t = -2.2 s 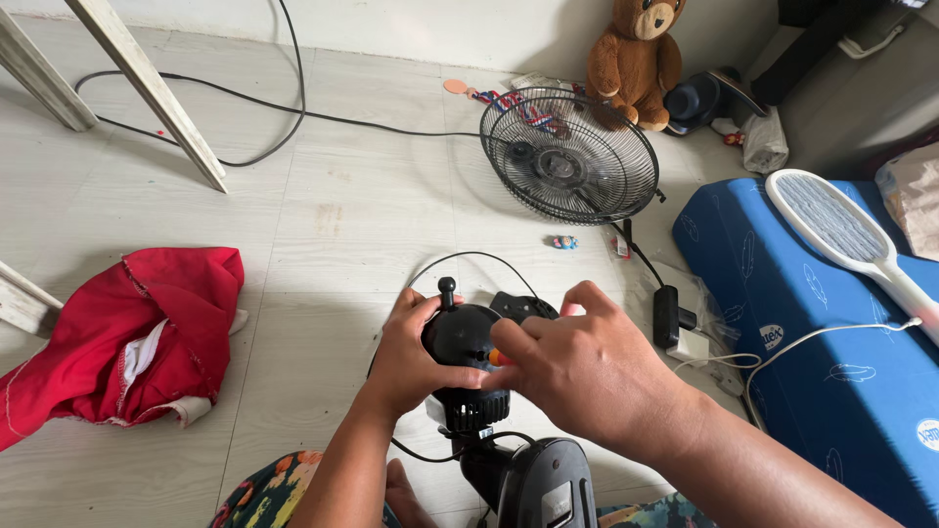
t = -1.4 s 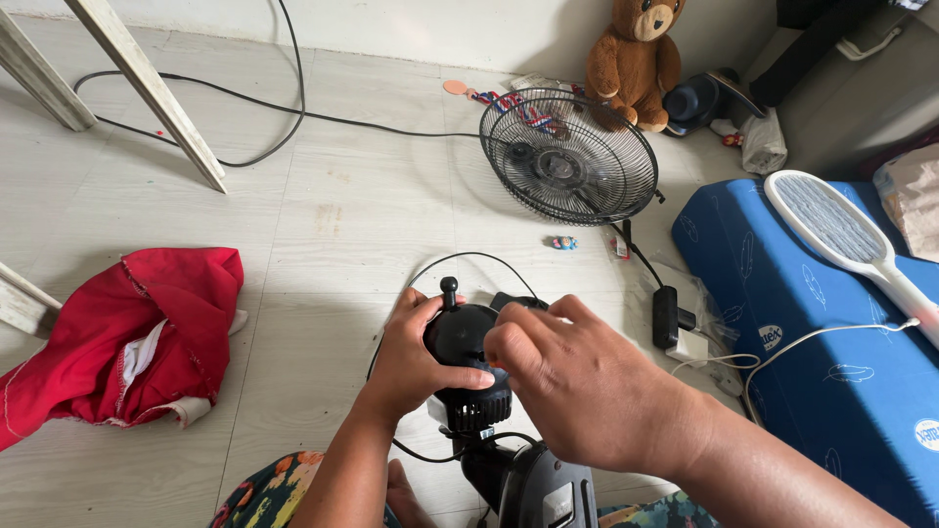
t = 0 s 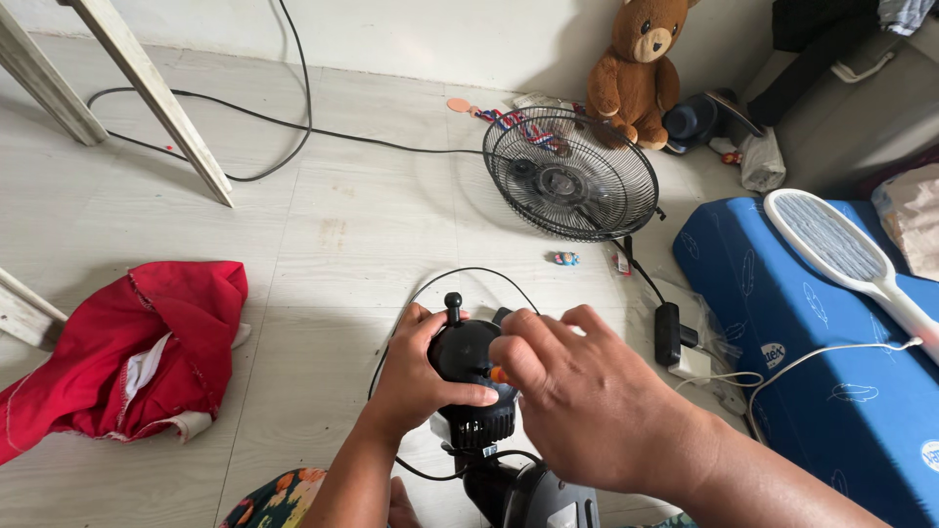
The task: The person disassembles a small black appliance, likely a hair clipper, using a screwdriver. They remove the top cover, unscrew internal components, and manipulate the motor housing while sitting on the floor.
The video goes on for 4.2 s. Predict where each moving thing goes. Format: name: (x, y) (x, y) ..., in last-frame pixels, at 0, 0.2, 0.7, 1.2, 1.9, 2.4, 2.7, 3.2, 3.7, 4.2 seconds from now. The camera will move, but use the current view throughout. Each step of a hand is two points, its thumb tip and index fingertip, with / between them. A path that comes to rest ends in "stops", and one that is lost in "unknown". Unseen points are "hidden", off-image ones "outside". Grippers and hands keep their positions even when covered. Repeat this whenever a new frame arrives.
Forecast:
orange-handled screwdriver: (500, 374) (504, 375) (514, 367) (517, 368) (518, 374) hidden hidden hidden (523, 389) hidden
right hand: (529, 398)/(507, 362) (499, 406)/(514, 372) (508, 399)/(514, 363) (502, 393)/(517, 366) (509, 405)/(497, 360) (528, 404)/(500, 374) (529, 394)/(507, 365) (507, 393)/(509, 380) (493, 410)/(522, 390) (533, 399)/(554, 394)

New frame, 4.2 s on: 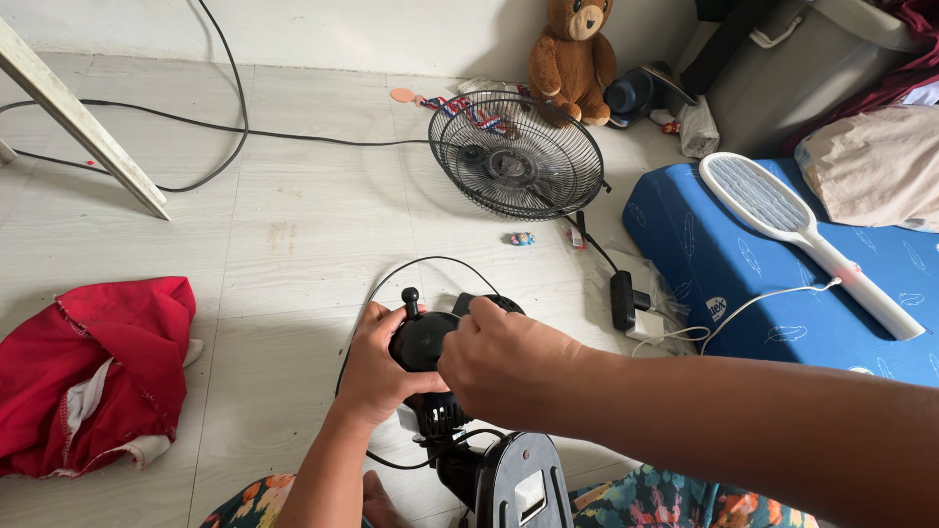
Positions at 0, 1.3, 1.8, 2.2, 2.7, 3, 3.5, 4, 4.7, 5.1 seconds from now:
black desk fan body with motor: (442, 419) (450, 422) (455, 418) (455, 410) (453, 415) (460, 418) (485, 349) (455, 398) (461, 412) (459, 412)
orange-handled screwdriver: hidden (473, 361) (504, 330) (554, 379) (538, 388) stops
left hand: (449, 387)/(427, 320) (462, 391)/(435, 325) (461, 389)/(432, 315) (462, 384)/(432, 305) (462, 389)/(437, 306) (467, 405)/(444, 307) (336, 381)/(366, 275) (281, 319)/(330, 320) (356, 339)/(357, 352) (358, 343)/(349, 353)
right hand: (492, 372)/(510, 364) (471, 357)/(505, 368) (518, 331)/(535, 345) (561, 384)/(570, 387) (481, 394)/(454, 420) (496, 420)/(440, 433) (495, 398)/(509, 346) (460, 427)/(494, 361) (467, 430)/(492, 389) (471, 430)/(492, 383)

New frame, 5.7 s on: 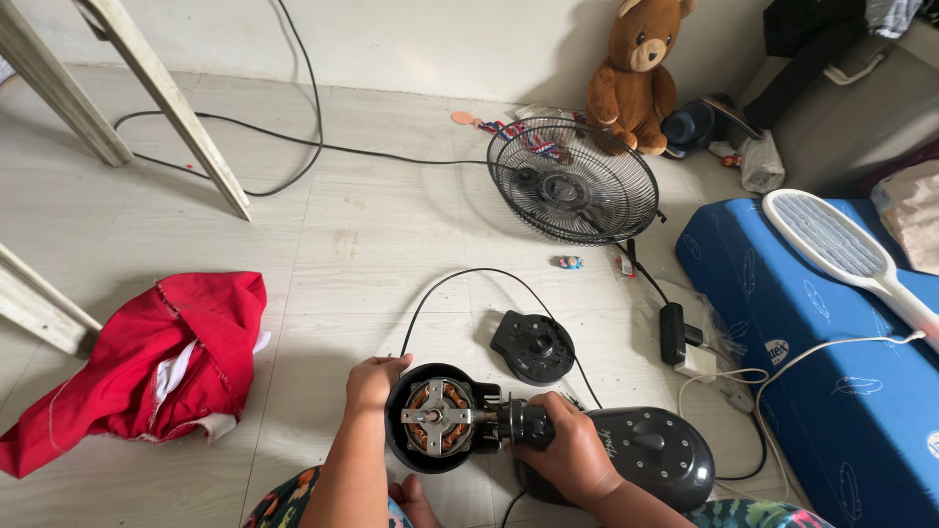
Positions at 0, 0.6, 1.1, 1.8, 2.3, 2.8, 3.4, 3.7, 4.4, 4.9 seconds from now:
black desk fan body with motor: (502, 425) (506, 455) (522, 445) (525, 449) (518, 447) (527, 453) (559, 472) (563, 492) (564, 490) (568, 503)
round black perforated motor cover: (534, 348) (534, 348) (534, 348) (534, 348) (514, 342) (516, 319) (457, 414) (451, 447) (456, 448) (464, 442)
left hand: (410, 357)/(402, 365) (441, 347)/(436, 365) (467, 395)/(470, 398) (466, 382)/(457, 401) (451, 355)/(467, 404) (442, 355)/(466, 404) (404, 341)/(449, 388) (400, 337)/(453, 399) (452, 391)/(461, 397) (460, 390)/(459, 394)
right hand: (511, 449)/(526, 405) (522, 484)/(529, 432) (539, 475)/(543, 420) (552, 368)/(570, 351) (517, 342)/(526, 324) (536, 330)/(531, 305) (482, 443)/(453, 405) (463, 470)/(425, 396) (466, 481)/(437, 369) (514, 506)/(504, 380)

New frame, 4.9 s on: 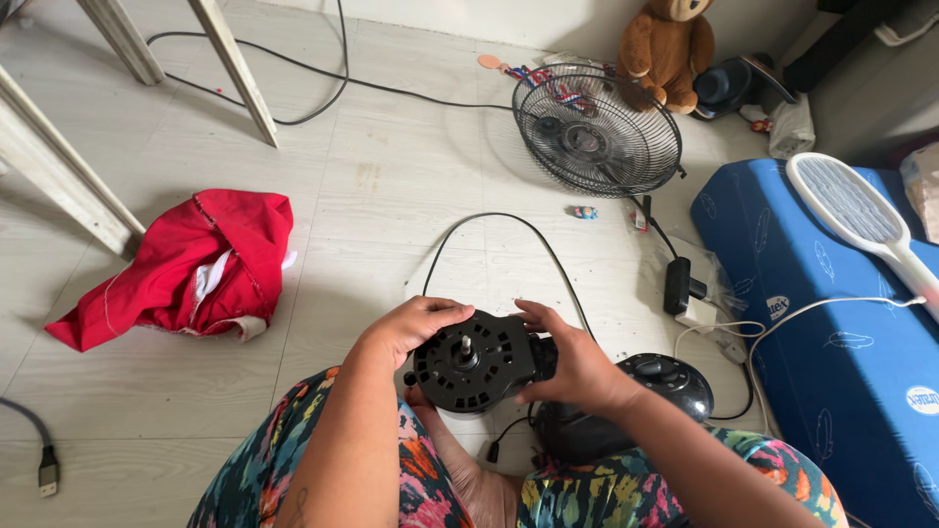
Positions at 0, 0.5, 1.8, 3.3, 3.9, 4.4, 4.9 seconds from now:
black desk fan body with motor: (565, 411) (573, 414) (563, 412) (609, 359) (612, 362) (604, 368) (602, 367)
left hand: (474, 311)/(472, 319) (473, 313)/(472, 323) (410, 303)/(429, 304) (491, 356)/(498, 340) (479, 325)/(486, 313) (479, 328)/(491, 322) (479, 327)/(491, 321)
right hand: (517, 406)/(516, 301) (520, 402)/(510, 315) (515, 396)/(507, 311) (513, 393)/(504, 308) (512, 385)/(508, 316) (485, 374)/(485, 350) (493, 351)/(489, 340)

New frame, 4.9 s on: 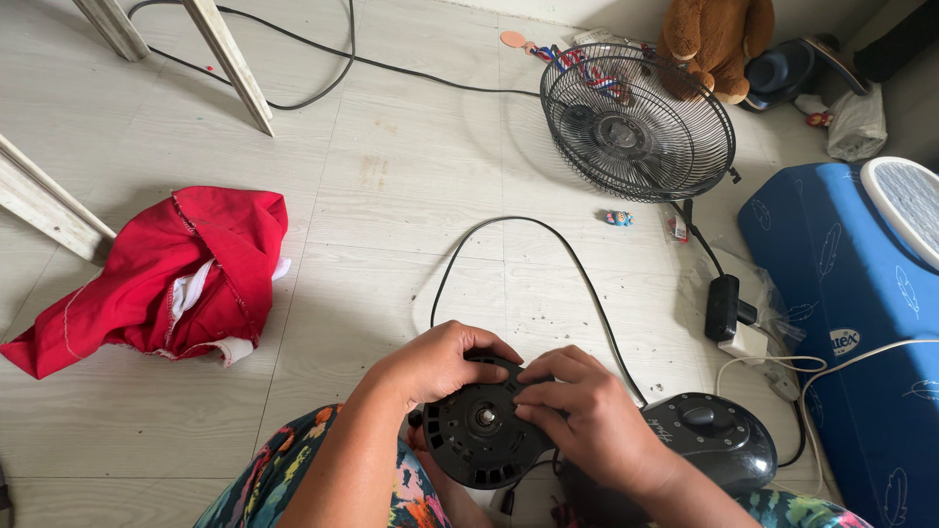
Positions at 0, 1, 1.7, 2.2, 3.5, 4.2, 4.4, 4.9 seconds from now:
black desk fan body with motor: (653, 440) (604, 449) (596, 422) (599, 435) (598, 436) (596, 471) (596, 474) (590, 470)
left hand: (507, 378)/(520, 369) (507, 379)/(520, 366) (505, 376)/(516, 366) (505, 372)/(515, 366) (510, 376)/(522, 365) (509, 368)/(515, 358) (485, 335)/(498, 354) (457, 349)/(479, 365)
right hand: (524, 413)/(520, 401) (540, 406)/(538, 348) (612, 399)/(618, 387) (648, 383)/(666, 395) (582, 350)/(579, 344) (518, 417)/(507, 390) (515, 420)/(508, 398) (519, 410)/(524, 406)

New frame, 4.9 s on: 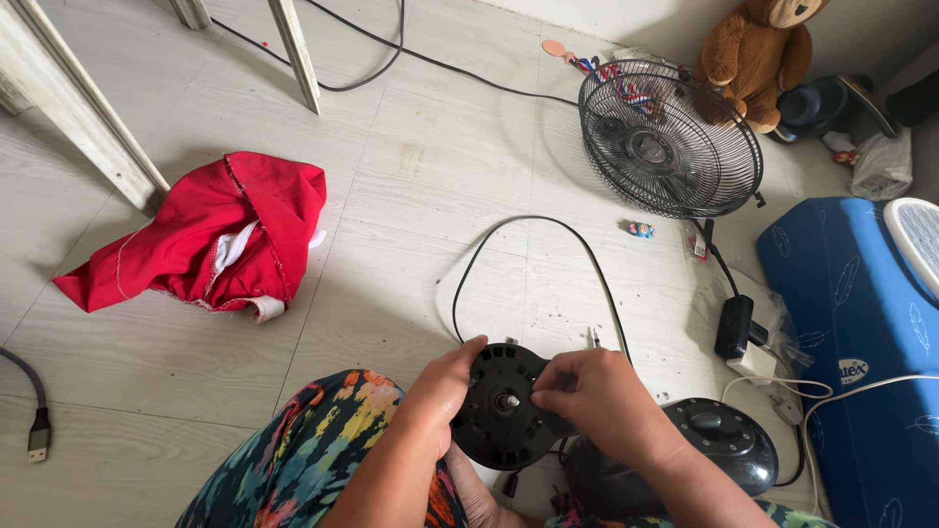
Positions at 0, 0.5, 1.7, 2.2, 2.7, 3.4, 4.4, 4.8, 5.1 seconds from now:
black desk fan body with motor: (599, 466) (607, 455) (606, 446) (612, 442) (615, 442) (618, 430) stops
orange-handled screwdriver: (599, 346) (599, 346) (599, 346) (599, 346) (599, 346) (599, 346) (599, 359) (614, 346) (608, 383)
round black perforated motor cover: (506, 406) (517, 407) (519, 406) (520, 410) (521, 408) stops
right hand: (537, 400)/(541, 398) (546, 403)/(558, 399) (546, 397)/(565, 401) (496, 375)/(487, 363) (480, 372)/(478, 356) (587, 357)/(580, 357) (601, 380)/(609, 377) (625, 351)/(619, 316) (622, 394)/(616, 348)

